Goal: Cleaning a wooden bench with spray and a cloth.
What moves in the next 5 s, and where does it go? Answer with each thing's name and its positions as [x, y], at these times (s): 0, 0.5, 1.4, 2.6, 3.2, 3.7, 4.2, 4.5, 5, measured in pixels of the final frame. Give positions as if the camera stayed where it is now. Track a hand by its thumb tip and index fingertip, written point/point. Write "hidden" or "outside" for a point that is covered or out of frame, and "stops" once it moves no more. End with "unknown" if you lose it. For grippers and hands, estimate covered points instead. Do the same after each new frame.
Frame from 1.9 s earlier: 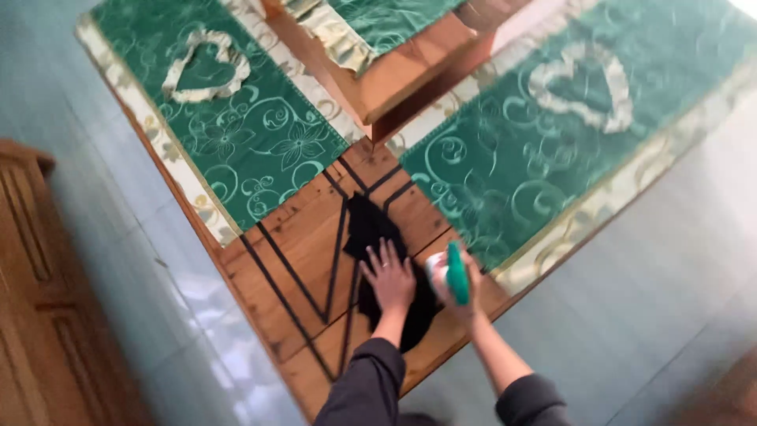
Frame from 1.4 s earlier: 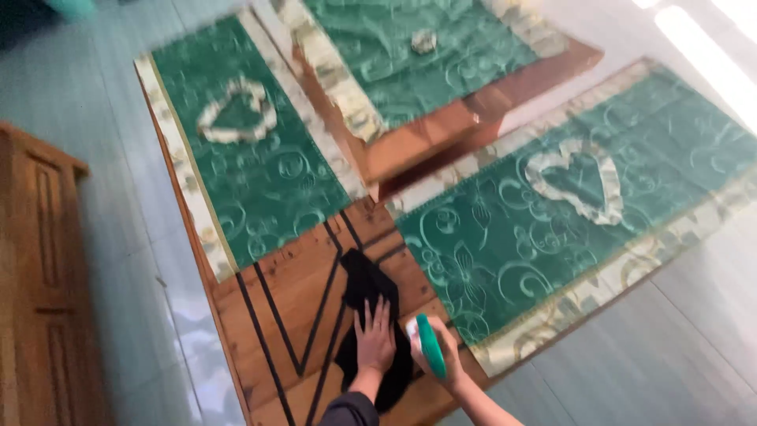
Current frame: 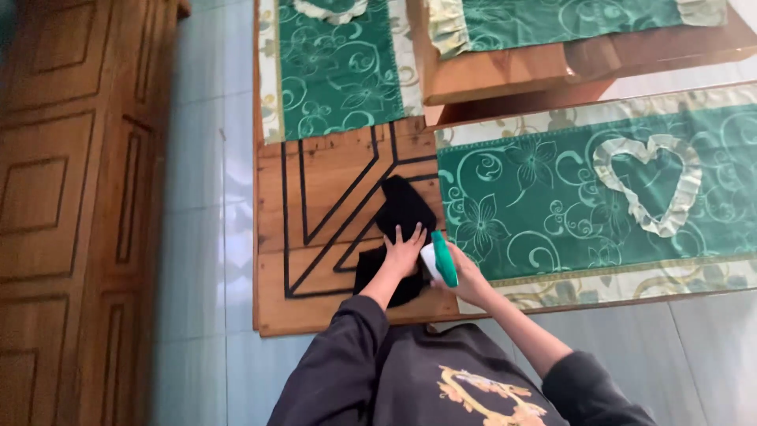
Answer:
black cleaning cloth: [400, 240] [403, 265] [396, 262] [396, 262] [396, 262] [396, 262] [396, 262] [396, 262] [392, 254]
white spray bottle with green trigger: [439, 260] [437, 283] [437, 283] [437, 283] [434, 271] [482, 273] [534, 280] [534, 278] [526, 278]
green runner with cream border and heart: [615, 199] [615, 199] [617, 225] [439, 144] [342, 145] [350, 171] [342, 164] [314, 163] [305, 169]
left hand: [414, 262]/[425, 230] [428, 258]/[433, 245] [429, 237]/[428, 222] [407, 165]/[395, 141] [340, 165]/[325, 134] [400, 246]/[400, 221] [379, 212]/[383, 180] [289, 187]/[267, 181] [408, 276]/[404, 246]
right hand: [431, 283]/[439, 241] [496, 268]/[520, 242] [570, 256]/[576, 257] [448, 173]/[434, 158] [435, 297]/[424, 243] [470, 261]/[477, 238] [520, 260]/[524, 242] [522, 261]/[525, 240] [514, 261]/[517, 247]

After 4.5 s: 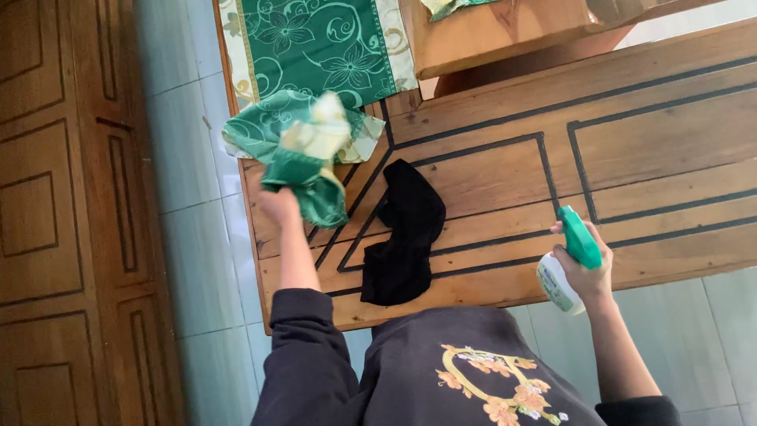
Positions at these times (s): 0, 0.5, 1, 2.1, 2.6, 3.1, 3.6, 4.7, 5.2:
black cleaning cloth: [406, 234] [406, 232] [414, 205] [517, 131] [460, 126] [469, 209] [478, 240] [433, 196] [491, 212]
white spray bottle with green trigger: [570, 260] [561, 260] [567, 251] [593, 217] [595, 210] [586, 215] [591, 223] [608, 256] [627, 242]
left hand: [282, 180]/[256, 177] [426, 264]/[419, 232] [442, 222]/[427, 190] [542, 147]/[527, 105] [502, 108]/[460, 88] [473, 240]/[481, 212] [507, 277]/[518, 250] [444, 209]/[437, 183] [522, 243]/[530, 222]
right hand: [556, 246]/[560, 222] [547, 247]/[550, 230] [555, 241]/[558, 223] [589, 200]/[612, 189] [586, 194]/[612, 182] [579, 205]/[606, 190] [580, 214]/[608, 197] [600, 242]/[611, 227] [624, 228]/[641, 213]

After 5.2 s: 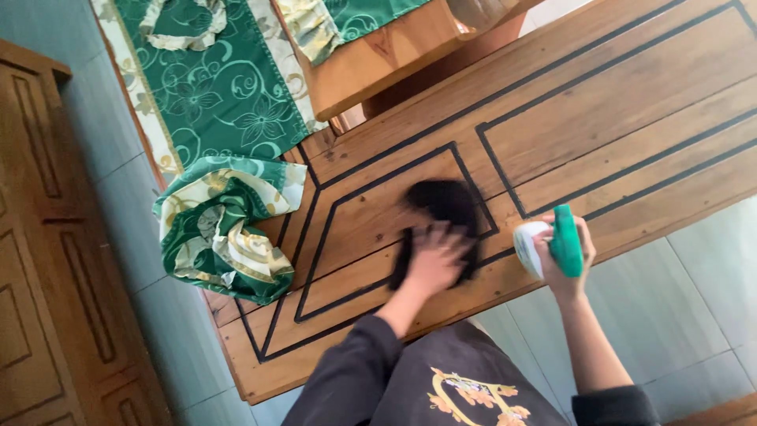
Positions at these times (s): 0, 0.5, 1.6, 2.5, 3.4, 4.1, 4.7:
black cleaning cloth: [439, 230] [465, 155] [462, 257] [390, 269] [494, 179] [504, 197] [463, 270]
white spray bottle with green trigger: [551, 245] [564, 240] [567, 248] [574, 280] [607, 250] [616, 243] [620, 269]
left hand: [462, 262]/[466, 239] [478, 166]/[461, 148] [441, 287]/[446, 284] [399, 302]/[390, 273] [515, 200]/[502, 173] [524, 226]/[515, 201] [457, 309]/[468, 289]
right hand: [539, 236]/[549, 219] [549, 228]/[570, 218] [551, 239]/[576, 224] [557, 268]/[567, 252] [590, 233]/[606, 233] [595, 231]/[637, 220] [596, 259]/[608, 239]

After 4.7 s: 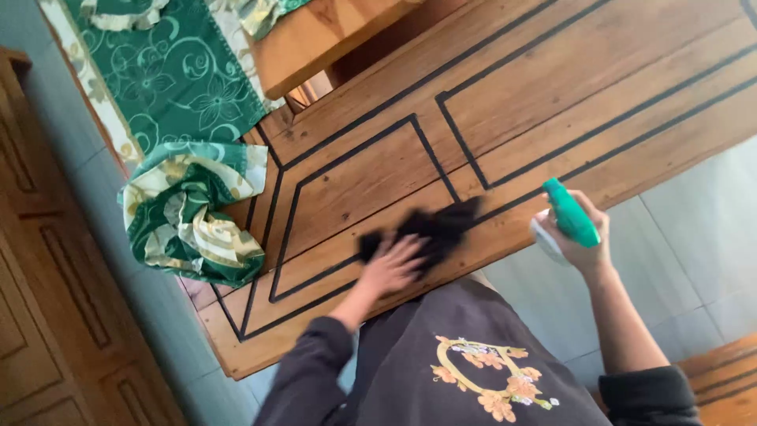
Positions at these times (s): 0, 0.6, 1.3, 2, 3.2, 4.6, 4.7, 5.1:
black cleaning cloth: [422, 237] [423, 179] [344, 132] [449, 53] [479, 67] [448, 58] [412, 56] [393, 90]
white spray bottle with green trigger: [561, 225] [522, 184] [565, 148] [573, 137] [574, 129] [570, 132] [570, 131] [559, 137]
left hand: [417, 275]/[427, 255] [449, 211]/[443, 179] [378, 143]/[359, 118] [464, 63]/[460, 37] [508, 99]/[501, 75] [478, 72]/[479, 40] [439, 67]/[433, 40] [426, 106]/[421, 78]
right hand: [538, 217]/[549, 196] [504, 177]/[513, 153] [555, 128]/[576, 113] [564, 125]/[589, 106] [563, 119]/[585, 97] [559, 120]/[582, 99] [560, 120]/[583, 99] [550, 122]/[575, 97]

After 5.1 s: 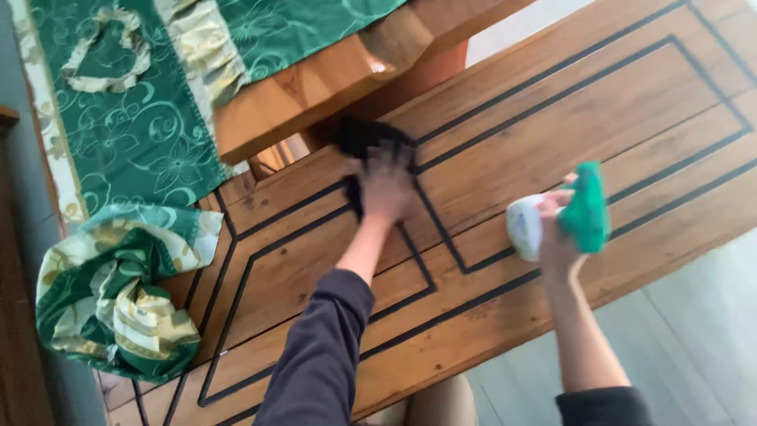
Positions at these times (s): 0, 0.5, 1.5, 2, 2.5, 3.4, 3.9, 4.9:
black cleaning cloth: [374, 156] [335, 199] [264, 178] [313, 139] [310, 152] [294, 136] [285, 140] [346, 101]
white spray bottle with green trigger: [559, 219] [474, 223] [395, 195] [423, 188] [424, 184] [424, 179] [435, 184] [413, 166]
left hand: [409, 175]/[404, 146] [358, 219]/[341, 197] [287, 159]/[262, 160] [327, 136]/[317, 119] [315, 138]/[299, 137] [323, 131]/[305, 125] [315, 129]/[290, 125] [362, 114]/[359, 104]
right hand: [548, 200]/[576, 175] [461, 213]/[457, 193] [382, 187]/[382, 170] [411, 180]/[413, 162] [412, 179]/[413, 162] [412, 170]/[414, 152] [424, 176]/[425, 154] [407, 151]/[413, 136]

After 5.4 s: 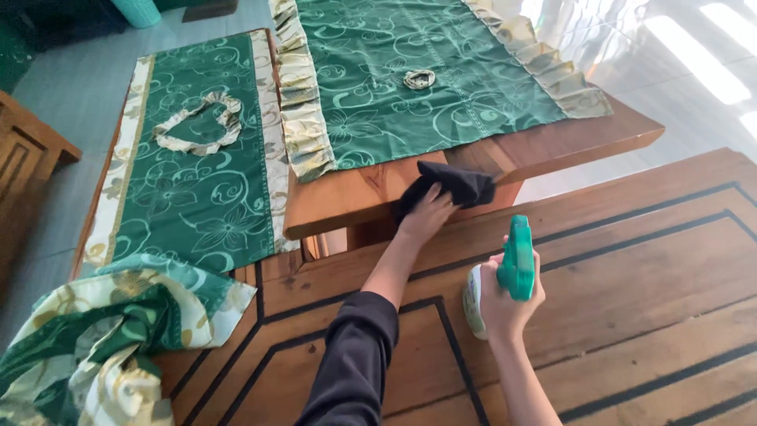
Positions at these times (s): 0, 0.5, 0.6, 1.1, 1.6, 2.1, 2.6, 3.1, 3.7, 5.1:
black cleaning cloth: [447, 189] [381, 287] [370, 323] outside outside outside outside outside outside outside
white spray bottle with green trigger: [499, 278] [507, 323] [501, 347] outside outside outside outside outside outside outside
left hand: [449, 213]/[458, 202] [394, 318]/[408, 305] [383, 360]/[403, 337] outside outside outside outside outside outside outside
right hand: [493, 261]/[504, 247] [504, 298]/[519, 282] [496, 325]/[512, 309] outside outside outside outside outside outside outside

